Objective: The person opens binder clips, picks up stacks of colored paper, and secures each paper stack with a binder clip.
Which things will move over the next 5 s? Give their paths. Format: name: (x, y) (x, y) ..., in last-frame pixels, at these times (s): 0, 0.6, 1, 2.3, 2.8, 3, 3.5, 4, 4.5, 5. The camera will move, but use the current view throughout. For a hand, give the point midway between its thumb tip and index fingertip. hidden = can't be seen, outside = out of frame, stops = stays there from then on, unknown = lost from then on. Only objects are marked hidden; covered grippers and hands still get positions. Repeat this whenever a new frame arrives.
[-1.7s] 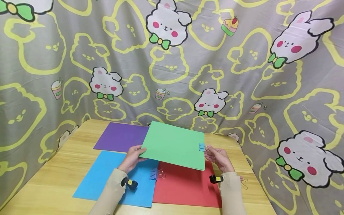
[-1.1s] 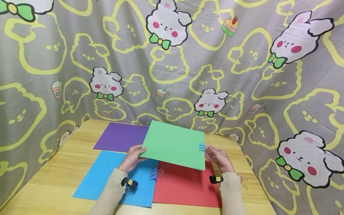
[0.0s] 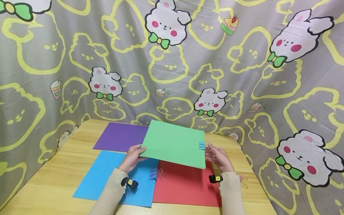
light blue binder clip: (202, 146) (203, 146) (203, 145) (201, 142) (201, 142) (202, 142) (202, 143) (202, 142) (204, 142) (206, 140)

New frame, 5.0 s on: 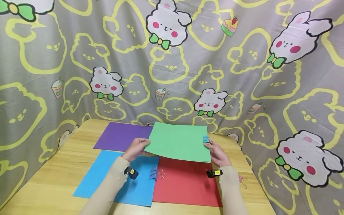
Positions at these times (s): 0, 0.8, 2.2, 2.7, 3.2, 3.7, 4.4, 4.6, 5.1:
light blue binder clip: (206, 140) (207, 135) (200, 135) (199, 136) (199, 138) stops
left hand: (151, 143) (155, 141) (152, 147) (151, 147) (151, 148) (160, 149) (165, 170) (161, 171) (155, 167)
right hand: (206, 143) (208, 139) (200, 138) (203, 139) (204, 141) (207, 138) (222, 146) (225, 149) (233, 155)

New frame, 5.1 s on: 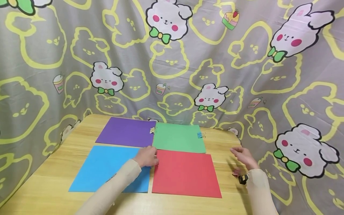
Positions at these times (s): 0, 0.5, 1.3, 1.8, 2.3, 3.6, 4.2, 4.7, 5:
red paper stack: (185, 172) (185, 172) (185, 172) (185, 172) (190, 175) (195, 176) stops
left hand: (156, 161) (165, 159) (170, 165) (169, 162) (168, 161) (172, 158) (173, 155) (175, 156) (175, 158)
right hand: (233, 150) (240, 157) (241, 174) (241, 175) (241, 176) (242, 176) (242, 173) (240, 172) (240, 171)

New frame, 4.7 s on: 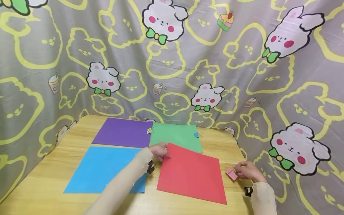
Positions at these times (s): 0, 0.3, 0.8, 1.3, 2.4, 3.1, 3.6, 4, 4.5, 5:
red paper stack: (192, 174) (194, 175) (191, 172) (192, 170) (181, 149) (171, 141) (167, 142) (166, 144) stops
pink binder clip: (232, 174) (230, 173) (230, 170) (230, 167) (224, 152) (214, 144) (209, 143) (204, 143) (202, 143) (201, 145)
left hand: (172, 156) (172, 158) (171, 155) (171, 152) (157, 138) (146, 134) (142, 135) (140, 137) stops
right hand: (236, 171) (236, 170) (237, 169) (236, 166) (231, 151) (221, 143) (214, 143) (211, 143) (209, 143) (207, 144)

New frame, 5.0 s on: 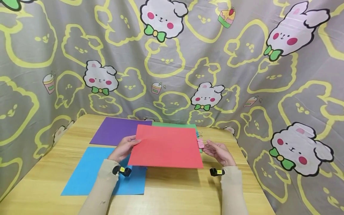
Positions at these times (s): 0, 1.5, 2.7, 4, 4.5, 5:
red paper stack: (166, 146) (168, 146) (169, 149) (181, 157) (182, 163) (182, 166)
pink binder clip: (201, 145) (198, 142) (199, 144) (209, 150) (208, 156) (208, 159)
left hand: (140, 139) (142, 139) (144, 139) (151, 148) (150, 155) (150, 157)
right hand: (207, 144) (204, 141) (197, 147) (208, 153) (208, 158) (208, 161)

